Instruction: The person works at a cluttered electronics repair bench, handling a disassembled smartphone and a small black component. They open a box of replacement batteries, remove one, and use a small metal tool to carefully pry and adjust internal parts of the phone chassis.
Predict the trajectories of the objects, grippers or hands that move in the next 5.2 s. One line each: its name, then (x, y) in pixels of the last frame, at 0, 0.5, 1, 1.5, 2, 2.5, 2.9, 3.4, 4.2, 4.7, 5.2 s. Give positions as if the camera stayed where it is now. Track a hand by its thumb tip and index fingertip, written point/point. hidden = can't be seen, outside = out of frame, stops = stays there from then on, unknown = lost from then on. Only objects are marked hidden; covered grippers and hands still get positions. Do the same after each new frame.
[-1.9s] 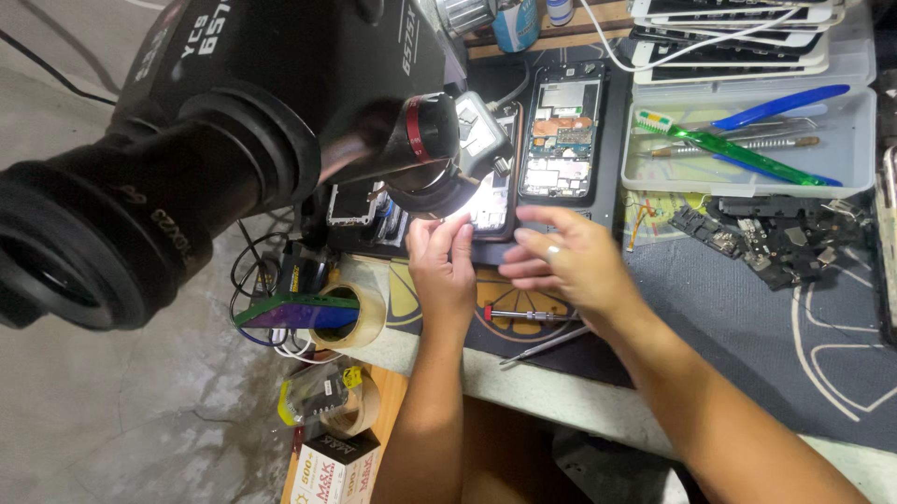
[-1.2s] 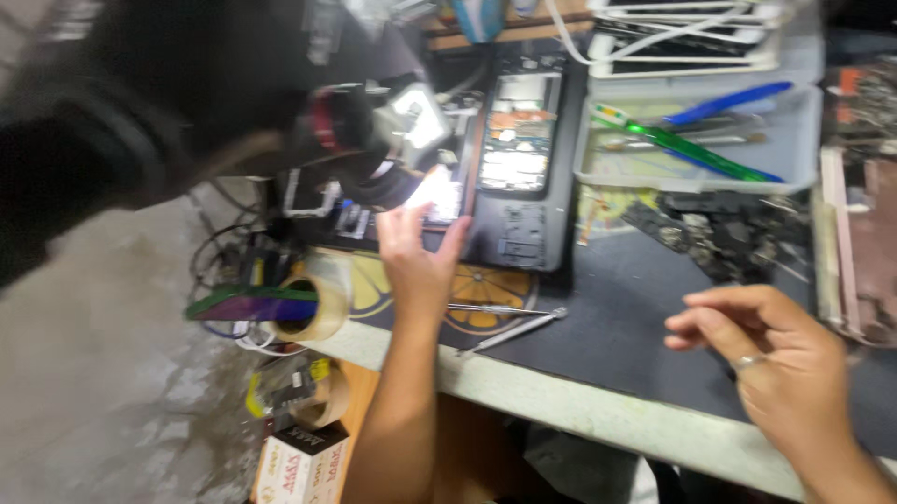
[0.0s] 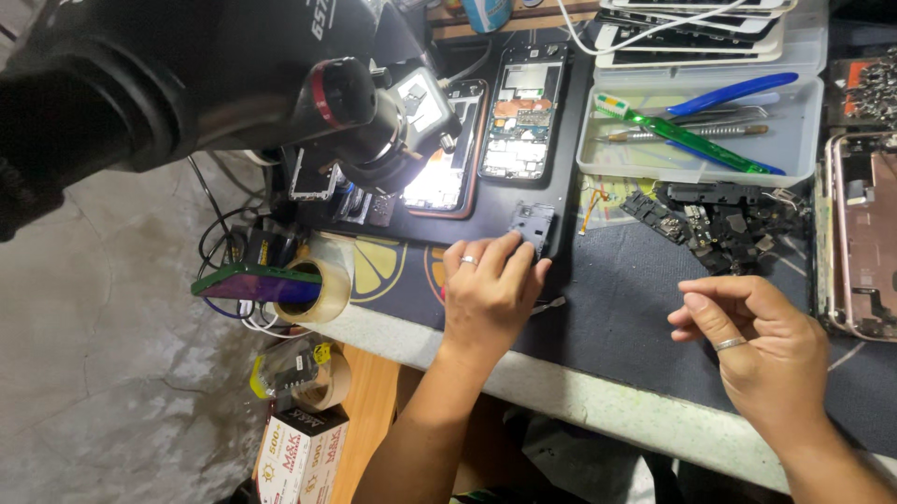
black plastic motherboard cover: (531, 227) (537, 221) (618, 285) (645, 294) (642, 300) (637, 294) (638, 297) stops
disassembled black smartphone: (524, 113) (524, 113) (524, 113) (524, 113) (524, 113) (535, 89) (520, 112) (515, 137) (526, 108) (533, 111) (527, 129)
left hand: (545, 264)/(530, 246) (521, 257)/(521, 239) (585, 331)/(584, 314) (586, 300)/(594, 293) (593, 272)/(589, 263) (536, 96)/(527, 67) (514, 194)/(518, 185) (506, 230)/(508, 226) (516, 180)/(520, 176) (520, 197)/(531, 182) (511, 214)/(513, 212)
right hand: (692, 298)/(688, 288) (682, 302)/(676, 290) (682, 303)/(651, 273) (677, 304)/(662, 269) (669, 309)/(658, 276) (669, 308)/(657, 277) stops

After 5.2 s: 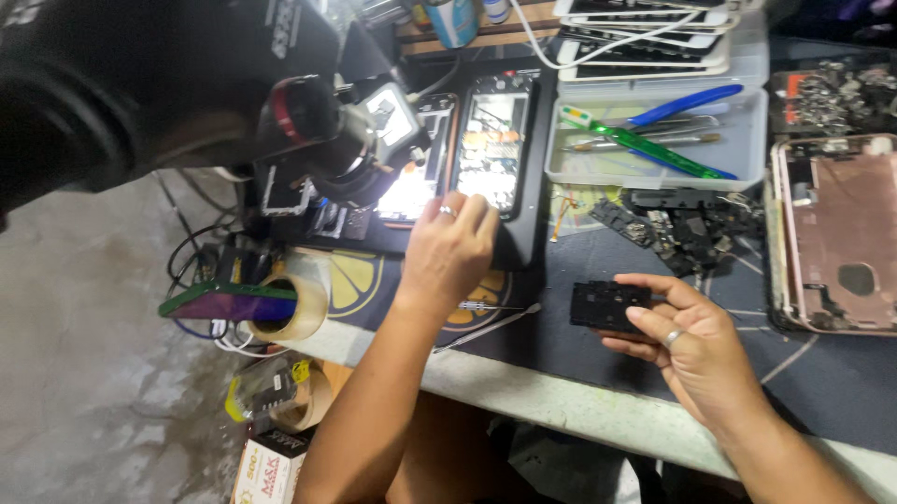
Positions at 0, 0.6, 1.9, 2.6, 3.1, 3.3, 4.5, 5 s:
black plastic motherboard cover: (610, 305) (609, 306) (609, 309) (601, 311) (489, 149) (512, 138) (491, 132) (500, 129)
disassembled black smartphone: (492, 144) (485, 168) (492, 160) stops
left hand: (481, 227)/(483, 225) (476, 245)/(480, 238) (439, 227)/(397, 201) (574, 341)/(574, 318) (487, 146)/(482, 136) (481, 147)/(485, 126) (476, 150)/(476, 126) (487, 146)/(486, 124)
right hand: (634, 310)/(619, 282) (633, 311)/(619, 282) (633, 315)/(617, 286) (627, 313)/(616, 274) (637, 301)/(615, 280) (635, 302)/(613, 281) (630, 306)/(608, 296) (632, 306)/(607, 298)

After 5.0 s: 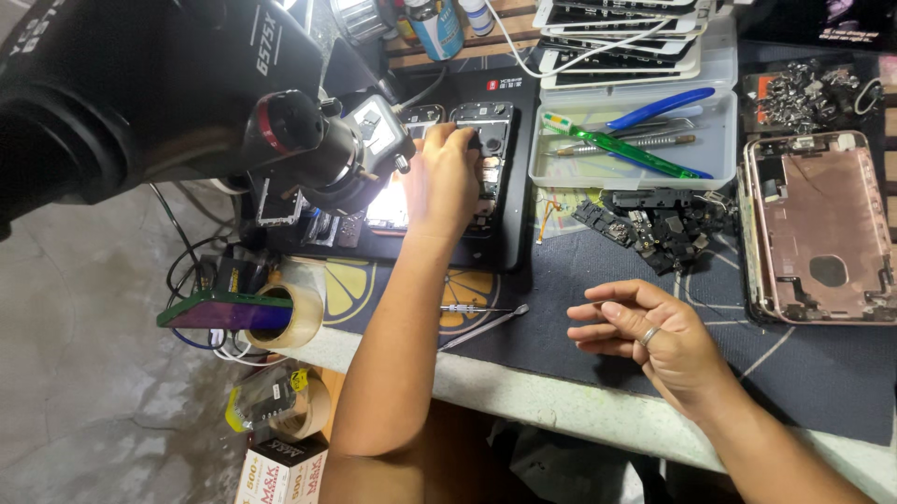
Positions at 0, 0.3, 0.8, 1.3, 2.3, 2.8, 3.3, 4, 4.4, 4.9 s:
left hand: (473, 154)/(471, 133) (487, 156)/(478, 133) (494, 151)/(486, 137) (513, 176)/(510, 157) (673, 261)/(662, 221) (657, 232)/(651, 216) (631, 217)/(643, 199) (614, 256)/(631, 237) outside outside/(227, 490)
right hand: (613, 304)/(591, 297) (614, 303)/(592, 297) (613, 303)/(591, 298) (610, 313)/(591, 303) (607, 361)/(581, 367) (606, 359)/(573, 354) (607, 360)/(574, 355) (603, 351)/(580, 351) (579, 345)/(564, 346) (581, 332)/(572, 332)

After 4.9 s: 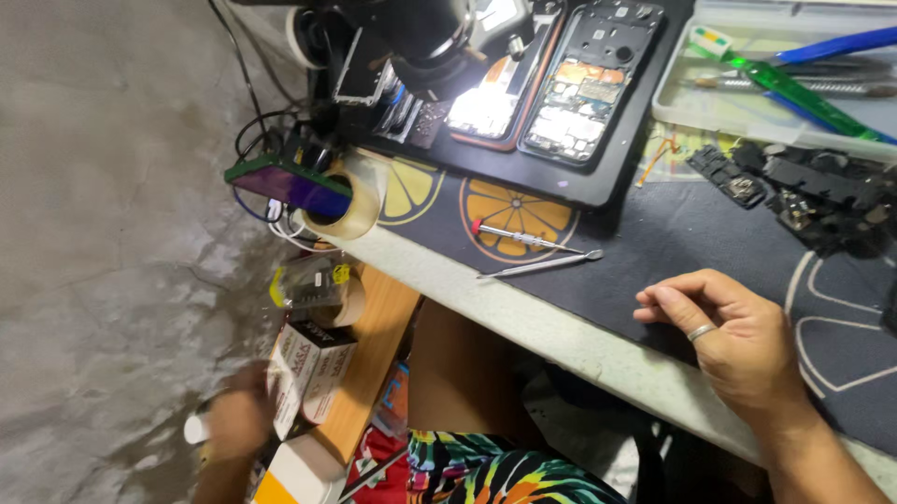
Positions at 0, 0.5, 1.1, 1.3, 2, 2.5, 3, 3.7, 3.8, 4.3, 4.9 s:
M&K cardboard box: (308, 375) (316, 380) (322, 372) (324, 377) (287, 379) (411, 359) (430, 267) (432, 262) stops
thin metal pry tool: (541, 265) (541, 265) (541, 265) (541, 265) (541, 265) (535, 246) hidden hidden hidden hidden hidden
left hand: (273, 388)/(267, 371) (316, 375)/(309, 343) (330, 385)/(305, 342) (334, 391)/(312, 352) (311, 406)/(288, 366) (437, 417)/(475, 392) (459, 329)/(524, 302) (413, 284)/(373, 238) (402, 284)/(370, 247) (357, 273)/(369, 251) (378, 285)/(375, 255)
right hand: (663, 293)/(650, 291) (653, 296)/(638, 295) (655, 295)/(641, 299) (652, 294)/(638, 298) (621, 300)/(619, 286) (543, 253)/(561, 252) (555, 246)/(562, 241) (511, 345)/(556, 257) (510, 338)/(553, 263) (512, 332)/(544, 274) (515, 330)/(542, 282)

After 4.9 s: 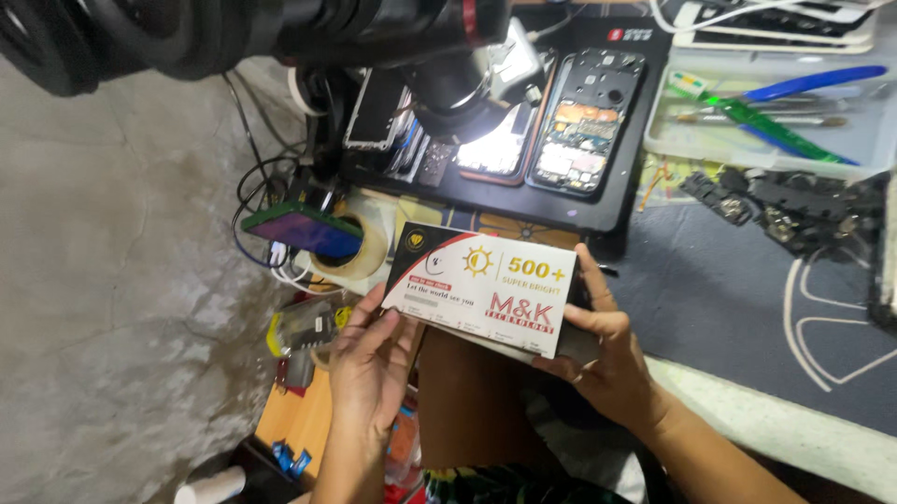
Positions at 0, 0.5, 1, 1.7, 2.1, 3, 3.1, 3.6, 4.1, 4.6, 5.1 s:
silver phone chassis: hidden hidden hidden hidden hidden (330, 243) (316, 225) (369, 246) (395, 269) (654, 350) (749, 348)
left hand: (393, 318)/(386, 287) (403, 322)/(403, 291) (440, 308)/(397, 259) (419, 284)/(434, 247) (461, 274)/(474, 238) (337, 250)/(324, 239) (309, 249)/(302, 240) (345, 265)/(341, 264) (372, 282)/(358, 298) (628, 361)/(609, 341) (752, 331)/(732, 278)
right hand: (540, 359)/(570, 310) (533, 362)/(536, 318) (513, 346)/(590, 208) (563, 329)/(585, 208) (567, 329)/(589, 210) (551, 329)/(586, 216) (540, 325)/(583, 216) (532, 299)/(580, 214) (529, 301)/(577, 216) (687, 341)/(705, 278) (768, 338)/(802, 293)

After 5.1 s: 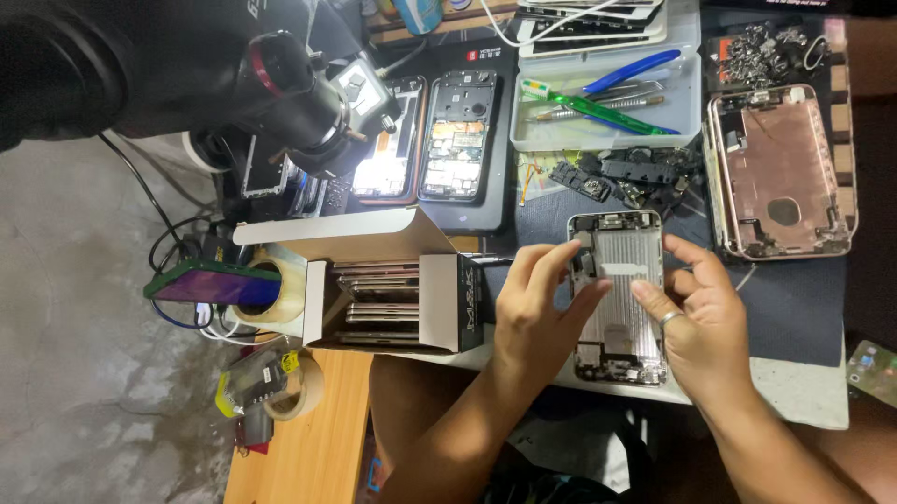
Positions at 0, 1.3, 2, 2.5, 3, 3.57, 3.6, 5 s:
M&K cardboard box: (385, 297) (385, 297) (382, 299) (388, 305) (371, 302) (373, 304) (376, 303) (275, 460)
silver phone chassis: (618, 297) (626, 287) (619, 286) (617, 288) (618, 288) (606, 292) (604, 296) (569, 303)
left hand: (606, 281)/(576, 239) (598, 267)/(591, 252) (359, 285)/(337, 243) (412, 372)/(387, 328) (346, 359)/(345, 299) (377, 358)/(371, 278) (375, 355)/(373, 276) (355, 380)/(340, 364)
right hand: (640, 284)/(660, 238) (648, 278)/(662, 236) (636, 275)/(653, 233) (636, 277)/(653, 234) (636, 275)/(654, 235) (619, 281)/(630, 244) (615, 283)/(624, 245) (563, 351)/(561, 286)

